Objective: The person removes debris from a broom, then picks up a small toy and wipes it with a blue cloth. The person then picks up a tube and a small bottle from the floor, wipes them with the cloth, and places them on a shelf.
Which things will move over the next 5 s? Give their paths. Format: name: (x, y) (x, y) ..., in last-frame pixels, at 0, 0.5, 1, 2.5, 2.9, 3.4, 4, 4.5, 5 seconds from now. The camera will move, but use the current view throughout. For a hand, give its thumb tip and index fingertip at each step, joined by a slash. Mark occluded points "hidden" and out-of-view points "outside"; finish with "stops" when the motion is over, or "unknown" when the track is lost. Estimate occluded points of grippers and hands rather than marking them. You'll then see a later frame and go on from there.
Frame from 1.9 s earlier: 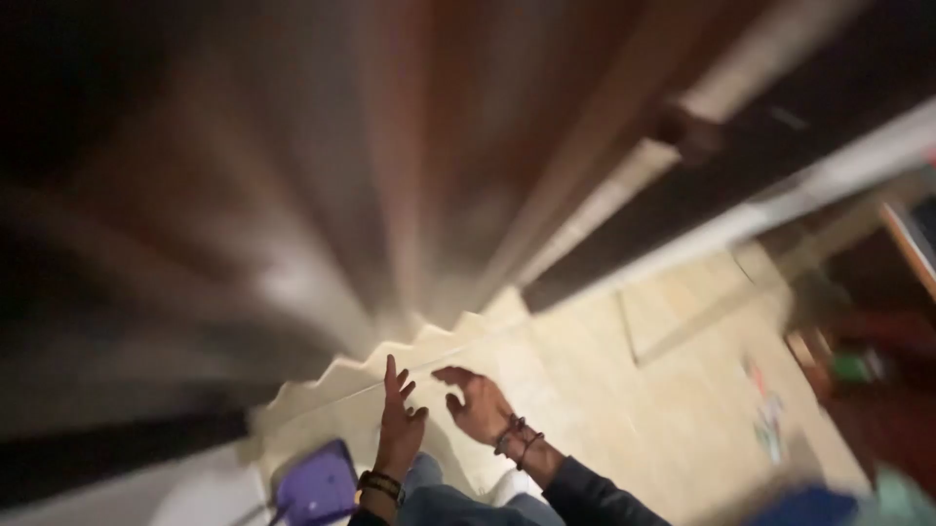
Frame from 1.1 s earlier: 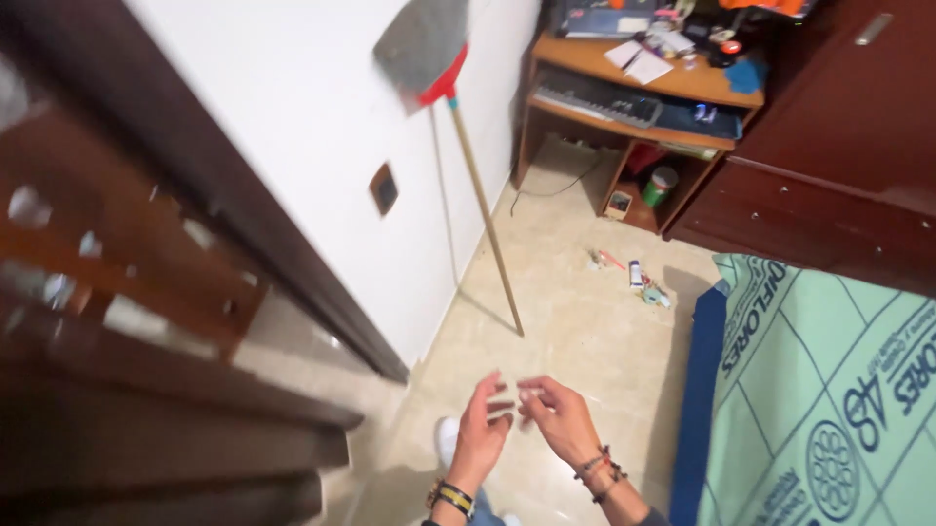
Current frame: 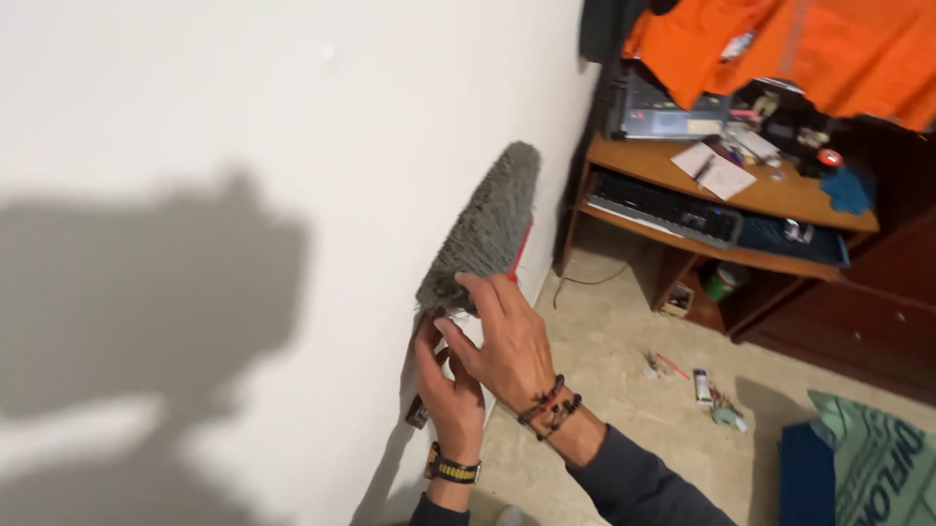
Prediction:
broom with grey bristles and red head: (490, 248) (488, 255) (478, 257) (484, 263) (483, 266) (484, 262) (483, 263) (496, 254) (496, 254)
left hand: (457, 344)/(431, 313) (468, 319)/(454, 302) (464, 315)/(452, 308) (457, 318)/(444, 312) (455, 317)/(450, 328) (457, 320)/(454, 329) (453, 319)/(452, 333) (530, 339)/(529, 336) (543, 343)/(549, 326)
right hand: (440, 319)/(459, 278) (461, 321)/(473, 326) (477, 254)/(480, 239) (507, 156)/(505, 158) (496, 176)/(496, 181) (511, 146)/(514, 152) (493, 170)/(498, 178) (542, 285)/(552, 303) (553, 338)/(538, 353)

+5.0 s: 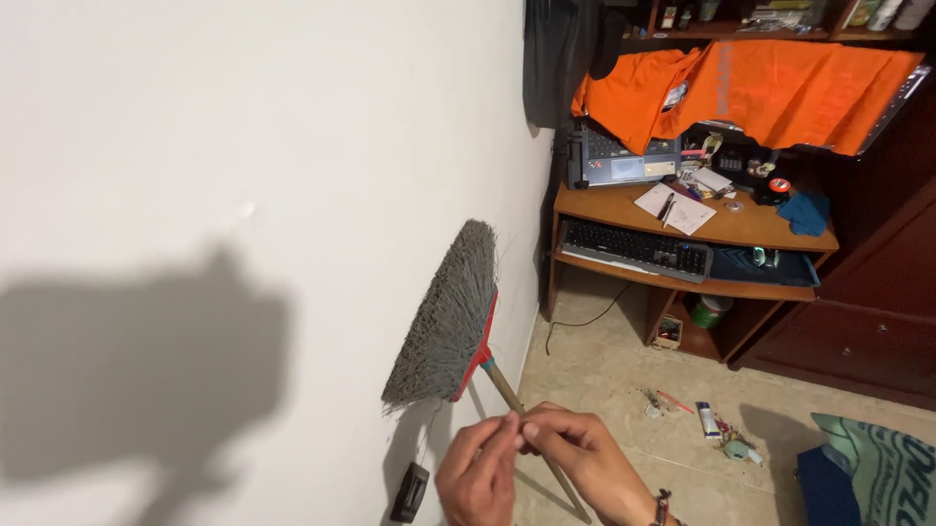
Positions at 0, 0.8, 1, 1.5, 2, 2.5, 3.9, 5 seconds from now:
broom with grey bristles and red head: (461, 339) (447, 349) (481, 370) (615, 387) (627, 443) (644, 449) (652, 428) (625, 407)
left hand: (511, 434)/(516, 415) (439, 461)/(449, 459) (472, 459)/(478, 470) (572, 440)/(611, 424) (548, 442)/(546, 455) (554, 437)/(552, 449) (576, 424)/(572, 437) (541, 406)/(536, 416)
right hand: (524, 423)/(511, 441) (475, 327)/(488, 336) (541, 364)/(543, 374) (640, 427)/(642, 443) (744, 419)/(753, 388) (713, 382)/(682, 345) (768, 329)/(762, 336) (869, 340)/(864, 360)

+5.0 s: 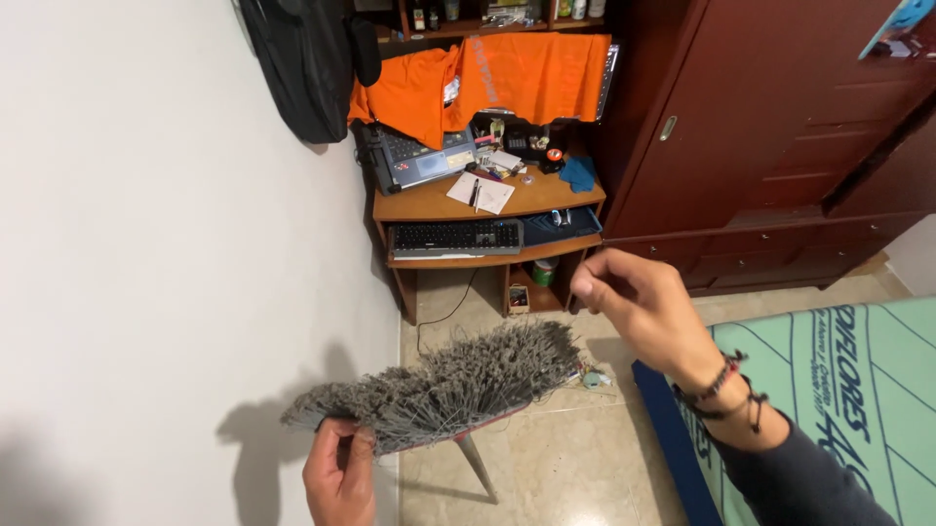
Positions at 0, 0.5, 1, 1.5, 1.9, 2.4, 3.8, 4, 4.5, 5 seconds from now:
broom with grey bristles and red head: (446, 397) (451, 391) (466, 399) (473, 414) (484, 397) (477, 409) (282, 386) (283, 399) stops
left hand: (364, 430)/(365, 442) (377, 435)/(375, 447) (389, 436)/(394, 444) (405, 439)/(410, 446) (394, 441)/(401, 449) (395, 444)/(397, 451) (258, 459)/(255, 457) (309, 494)/(306, 499) (471, 459)/(471, 448) (524, 473)/(540, 469)
right hand: (575, 280)/(580, 297) (536, 295)/(537, 311) (513, 357)/(510, 350) (454, 374)/(473, 387) (500, 252)/(509, 260) (476, 358)/(485, 351) (448, 438)/(452, 434) (439, 447)/(444, 440) (486, 447)/(479, 437) (564, 470)/(532, 449)

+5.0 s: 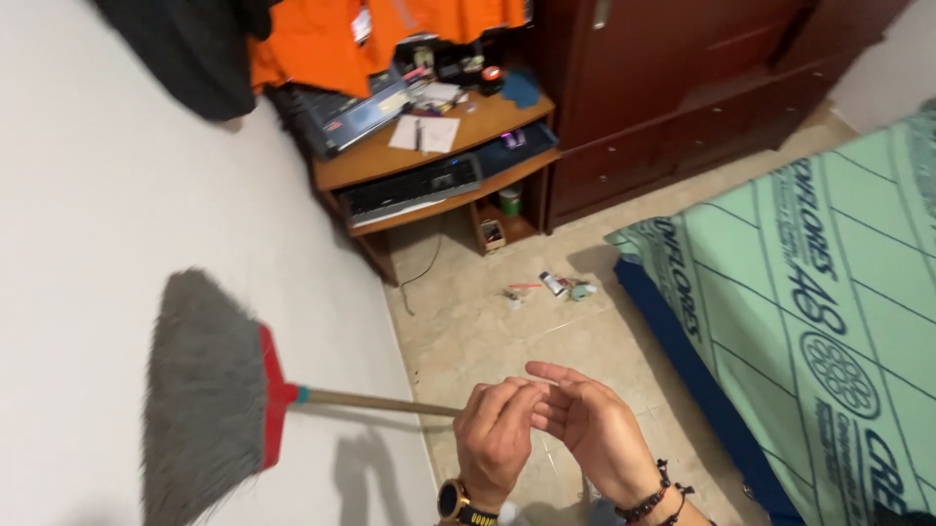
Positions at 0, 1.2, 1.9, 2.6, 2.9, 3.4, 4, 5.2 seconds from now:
left hand: (524, 393)/(539, 385) (670, 323)/(674, 336) (714, 315)/(734, 332) outside outside outside outside unknown
right hand: (562, 380)/(528, 369) (688, 321)/(681, 317) (788, 316)/(794, 338) outside outside outside outside unknown

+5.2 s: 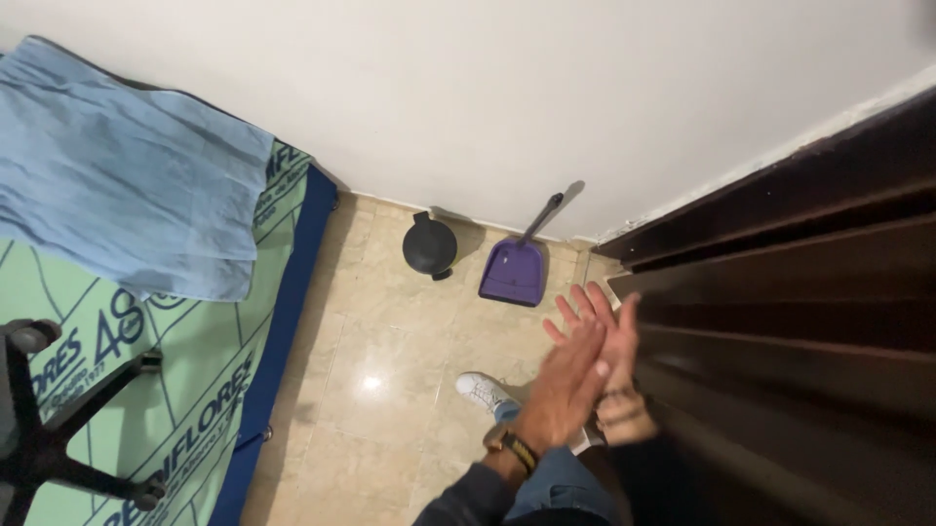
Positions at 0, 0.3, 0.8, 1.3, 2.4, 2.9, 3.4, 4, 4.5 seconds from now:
left hand: (604, 362)/(603, 319) (538, 360)/(516, 327) (346, 521)/(343, 498) outside outside outside outside outside outside
right hand: (638, 299)/(587, 281) (565, 301)/(571, 289) (337, 515)/(307, 479) outside outside outside outside outside outside

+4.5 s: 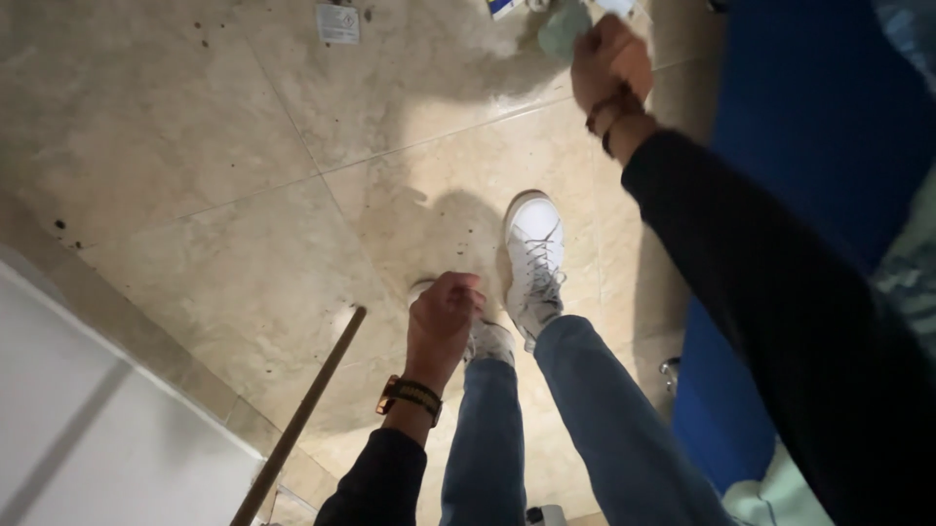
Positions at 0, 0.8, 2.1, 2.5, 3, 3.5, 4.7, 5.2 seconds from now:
small mint-green plush toy: (565, 31) outside hidden hidden hidden hidden hidden hidden
left hand: (464, 296)/(481, 286) outside/(466, 482) unknown
right hand: (590, 31)/(590, 44) (612, 480)/(610, 485) unknown

